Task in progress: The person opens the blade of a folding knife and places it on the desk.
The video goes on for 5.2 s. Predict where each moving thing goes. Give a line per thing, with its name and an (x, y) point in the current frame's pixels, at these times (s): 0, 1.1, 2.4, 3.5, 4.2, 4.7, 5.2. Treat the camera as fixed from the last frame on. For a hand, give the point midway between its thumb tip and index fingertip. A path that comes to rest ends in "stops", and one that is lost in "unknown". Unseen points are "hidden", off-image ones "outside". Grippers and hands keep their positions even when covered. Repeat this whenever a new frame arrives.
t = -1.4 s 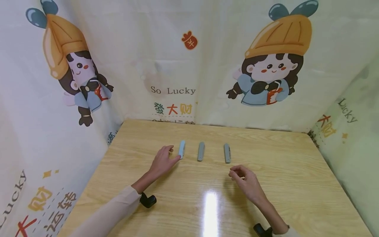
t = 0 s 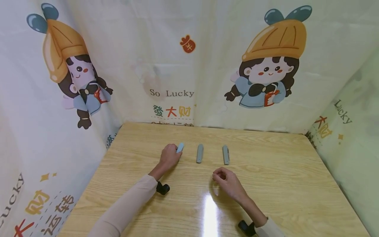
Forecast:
light blue folding knife: (179, 150) (184, 155) (194, 166) (200, 173) stops
left hand: (179, 153) (185, 155) (194, 167) (200, 174) stops
right hand: (213, 176) (209, 176) (203, 170) (202, 171) (204, 171) stops

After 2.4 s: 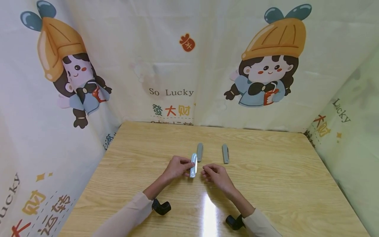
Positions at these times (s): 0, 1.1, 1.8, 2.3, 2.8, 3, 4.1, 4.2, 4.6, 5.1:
light blue folding knife: (194, 165) (200, 172) (201, 171) (201, 172) (201, 171) (202, 172) (200, 176) stops
left hand: (194, 166) (200, 173) (201, 172) (200, 172) (201, 172) (202, 172) (202, 166) stops

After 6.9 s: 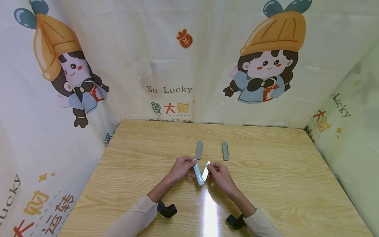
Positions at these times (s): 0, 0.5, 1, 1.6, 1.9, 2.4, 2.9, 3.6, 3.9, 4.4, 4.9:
light blue folding knife: (198, 173) (198, 173) (198, 173) (201, 176) (204, 181) (206, 184) (205, 184) (203, 183) (203, 183) (201, 182) (200, 181)
left hand: (197, 163) (195, 162) (193, 164) (195, 167) (204, 183) (204, 184) (203, 185) (200, 185) (200, 186) stops
right hand: (206, 169) (208, 168) (210, 168) (213, 169) (213, 170) (212, 172) (213, 171) (215, 170) (216, 172) (218, 174) (220, 177)

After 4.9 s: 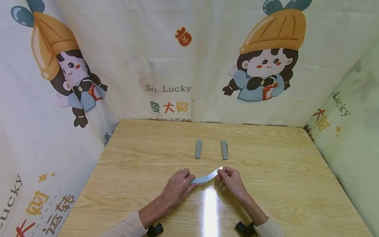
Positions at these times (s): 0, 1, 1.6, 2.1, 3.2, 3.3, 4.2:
light blue folding knife: (199, 180) (197, 179) (198, 176) (197, 169) (180, 151) stops
left hand: (196, 185) (196, 184) (194, 182) (192, 173) (180, 152) (179, 152) (178, 147)
right hand: (219, 176) (219, 175) (217, 169) (219, 165) (218, 171) stops

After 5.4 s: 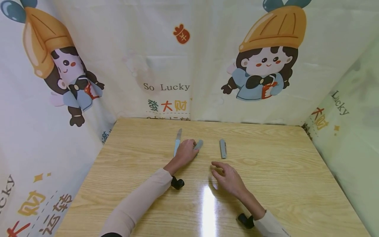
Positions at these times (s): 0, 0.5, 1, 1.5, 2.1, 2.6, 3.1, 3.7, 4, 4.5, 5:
gray folding knife: (197, 147) (200, 152) (201, 155) (204, 161) (207, 171) (208, 173) (208, 174) (206, 173) (206, 174) (205, 172) (204, 171)
left hand: (197, 149) (201, 152) (202, 156) (204, 162) (208, 172) (210, 173) (208, 173) (208, 172) (208, 173) (206, 171) (205, 170)

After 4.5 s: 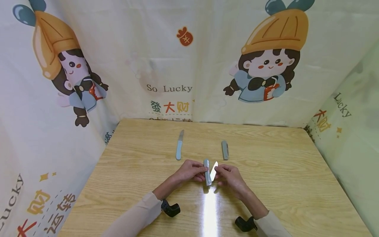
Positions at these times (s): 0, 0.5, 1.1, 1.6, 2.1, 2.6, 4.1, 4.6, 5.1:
gray folding knife: (207, 172) (207, 172) (206, 177) (209, 183) (208, 185) (205, 184) (202, 180) (201, 178) (200, 176)
left hand: (208, 171) (207, 171) (208, 173) (209, 184) (208, 185) (204, 185) (200, 183) (198, 182) (197, 181)
right hand: (214, 171) (215, 170) (214, 172) (214, 174) (213, 175) (213, 174) (220, 175) stops

